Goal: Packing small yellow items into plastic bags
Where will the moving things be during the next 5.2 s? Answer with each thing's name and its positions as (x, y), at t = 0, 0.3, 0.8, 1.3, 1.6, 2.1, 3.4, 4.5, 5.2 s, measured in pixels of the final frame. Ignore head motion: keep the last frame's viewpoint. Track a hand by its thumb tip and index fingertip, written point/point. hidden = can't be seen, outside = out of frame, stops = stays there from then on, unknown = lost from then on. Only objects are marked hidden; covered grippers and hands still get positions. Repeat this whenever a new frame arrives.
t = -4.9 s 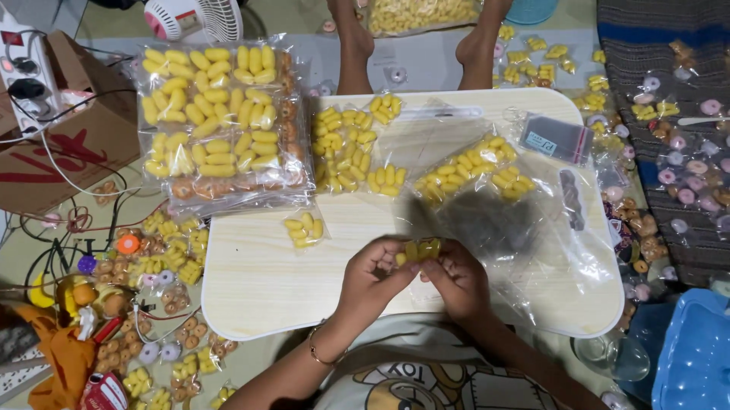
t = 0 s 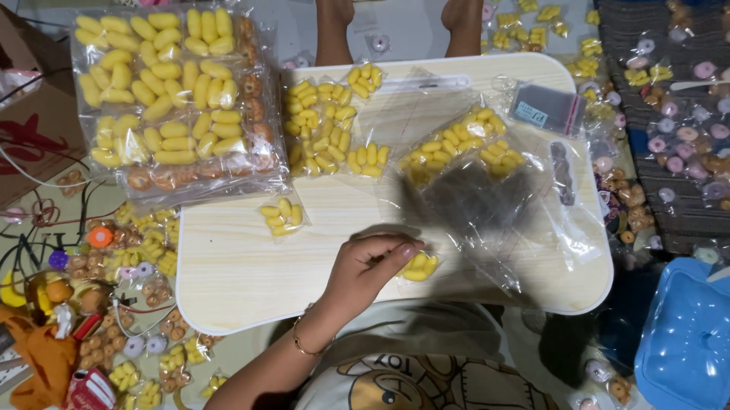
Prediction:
small packet of yellow pieces: (417, 265) (436, 264) (443, 261) (453, 259) (463, 258) (610, 270) (518, 234) (502, 175) hidden
left hand: (414, 244)/(421, 246) (430, 241)/(430, 251) (423, 241)/(438, 244) (451, 271)/(454, 253) (462, 277)/(467, 244) (532, 274)/(540, 216) (478, 165)/(488, 128) (476, 165)/(481, 137) (474, 167)/(483, 136)
right hand: (727, 297)/(707, 290) (660, 294)/(642, 284) (480, 281)/(487, 248) (460, 278)/(462, 254) (483, 272)/(495, 255) (637, 279)/(631, 261) (511, 262)/(510, 229) (499, 212)/(485, 183) (483, 218)/(473, 188)

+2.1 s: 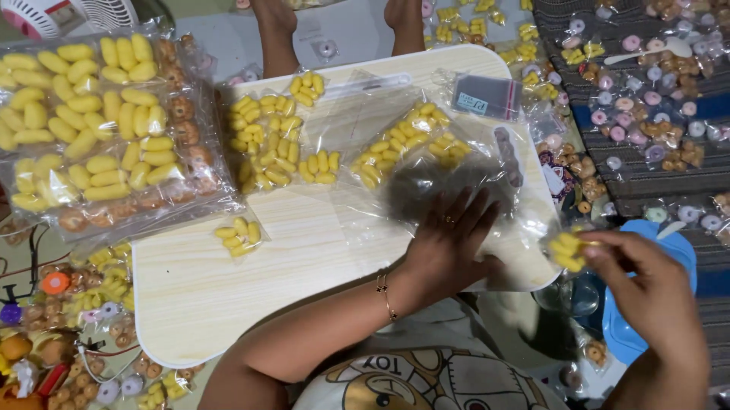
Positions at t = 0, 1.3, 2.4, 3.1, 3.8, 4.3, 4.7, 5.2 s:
small packet of yellow pieces: (567, 249) (477, 227) (455, 171) hidden hidden hidden hidden hidden
left hand: (496, 264)/(494, 207) (431, 164)/(436, 127) (430, 165)/(431, 137) (429, 167)/(434, 135) (437, 164)/(444, 129) (438, 163)/(453, 133) (441, 167)/(454, 137) (440, 169)/(452, 140)
right hand: (591, 254)/(585, 238) (475, 254)/(468, 223) (459, 207)/(441, 180) (446, 214)/(433, 186) (450, 195)/(448, 175) (446, 199)/(449, 173) (455, 199)/(458, 172) (452, 197)/(455, 188)

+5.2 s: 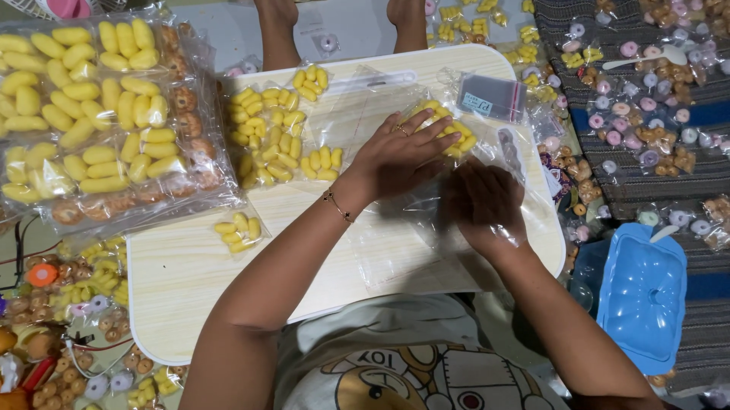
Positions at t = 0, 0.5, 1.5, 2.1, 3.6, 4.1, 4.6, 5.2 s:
left hand: (442, 167)/(455, 138) (442, 167)/(458, 138) (442, 168)/(462, 145) (441, 167)/(460, 148) (369, 292)/(370, 257) (369, 290)/(367, 257) (370, 289)/(370, 254) (361, 284)/(372, 247)
right hand: (452, 195)/(456, 187) (457, 201)/(452, 176) (443, 196)/(446, 181) (456, 200)/(453, 184) (521, 206)/(507, 179) (498, 326)/(477, 295) unknown

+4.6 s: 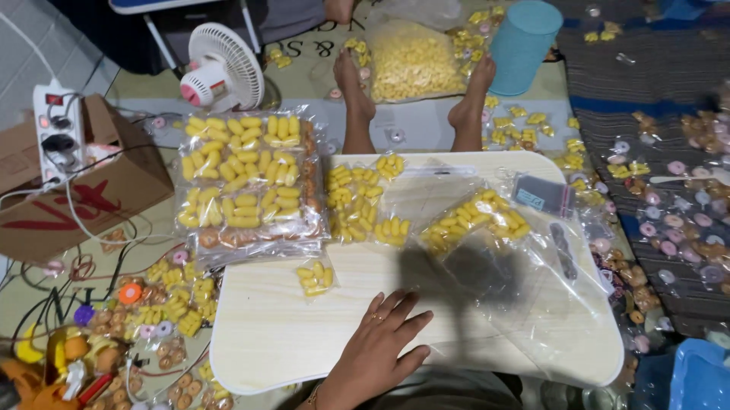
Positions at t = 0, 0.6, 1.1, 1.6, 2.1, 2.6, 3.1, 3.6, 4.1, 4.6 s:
small packet of yellow pieces: (392, 231) (392, 231) (392, 231) (392, 231) (392, 231) (392, 231) (392, 231) (392, 231) (390, 251) (424, 260)
left hand: (428, 348)/(430, 315) (415, 344)/(429, 310) (418, 342)/(433, 310) (432, 345)/(440, 308) (435, 346)/(439, 311) (432, 349)/(436, 313) (430, 349)/(429, 322) (433, 349)/(435, 316) (434, 348)/(435, 315) (413, 292)/(399, 252)

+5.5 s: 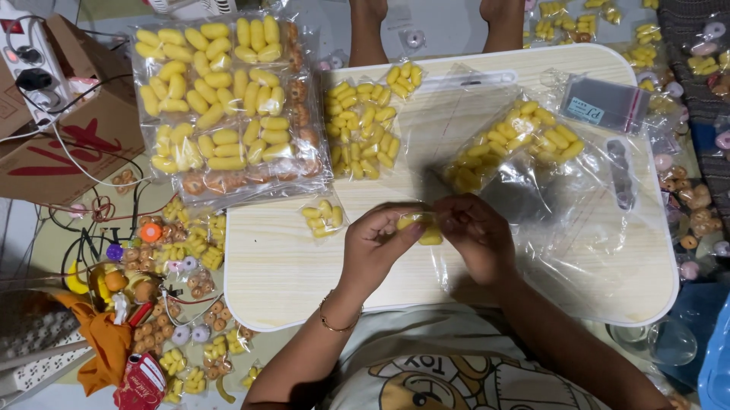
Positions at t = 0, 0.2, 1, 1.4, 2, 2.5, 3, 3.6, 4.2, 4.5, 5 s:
left hand: (421, 227)/(419, 214) (410, 219)/(415, 199) (398, 211)/(409, 196) (422, 228)/(420, 218) (422, 227)/(410, 238) (425, 232)/(411, 234) (417, 227)/(413, 225) (408, 225)/(409, 227) (397, 219)/(402, 217) (421, 236)/(409, 214) (408, 226)/(406, 215)
right hand: (443, 222)/(441, 209) (450, 216)/(446, 207) (427, 231)/(429, 212) (422, 226)/(428, 217) (439, 219)/(434, 225) (444, 216)/(440, 214) (440, 219)/(436, 214) (426, 230)/(430, 221) (440, 215)/(435, 208) (439, 219)/(440, 217) (432, 226)/(428, 212)

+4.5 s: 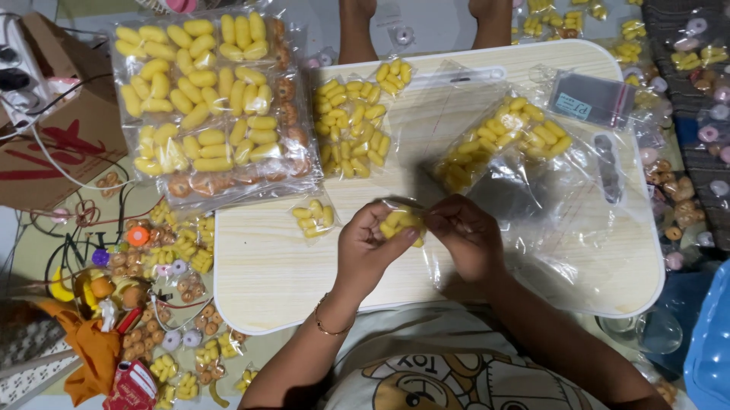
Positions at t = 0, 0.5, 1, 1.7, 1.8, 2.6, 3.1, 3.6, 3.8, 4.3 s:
small packet of yellow pieces: (403, 225) (407, 220) (413, 209) (413, 215) (411, 216) outside (675, 275) (586, 257) (575, 252) (542, 258)
large clear plastic bag: (518, 183) (518, 183) (518, 183) (518, 183) (518, 183) (518, 183) (508, 185) (515, 186) (512, 191) (491, 201)
left hand: (413, 234)/(401, 212) (400, 225)/(398, 214) (380, 209)/(385, 192) (409, 227)/(403, 199) (406, 226)/(402, 204) (565, 267)/(572, 221) (572, 250)/(580, 210) (560, 227)/(574, 173) (486, 179)/(502, 145) (476, 180)/(487, 146)
right hand: (431, 217)/(432, 214) (425, 224)/(420, 210) (428, 223)/(432, 205) (421, 223)/(425, 204) (419, 225)/(423, 206) outside (708, 271)/(708, 263) (607, 268)/(605, 245) (581, 272)/(577, 254) (553, 279)/(548, 260)

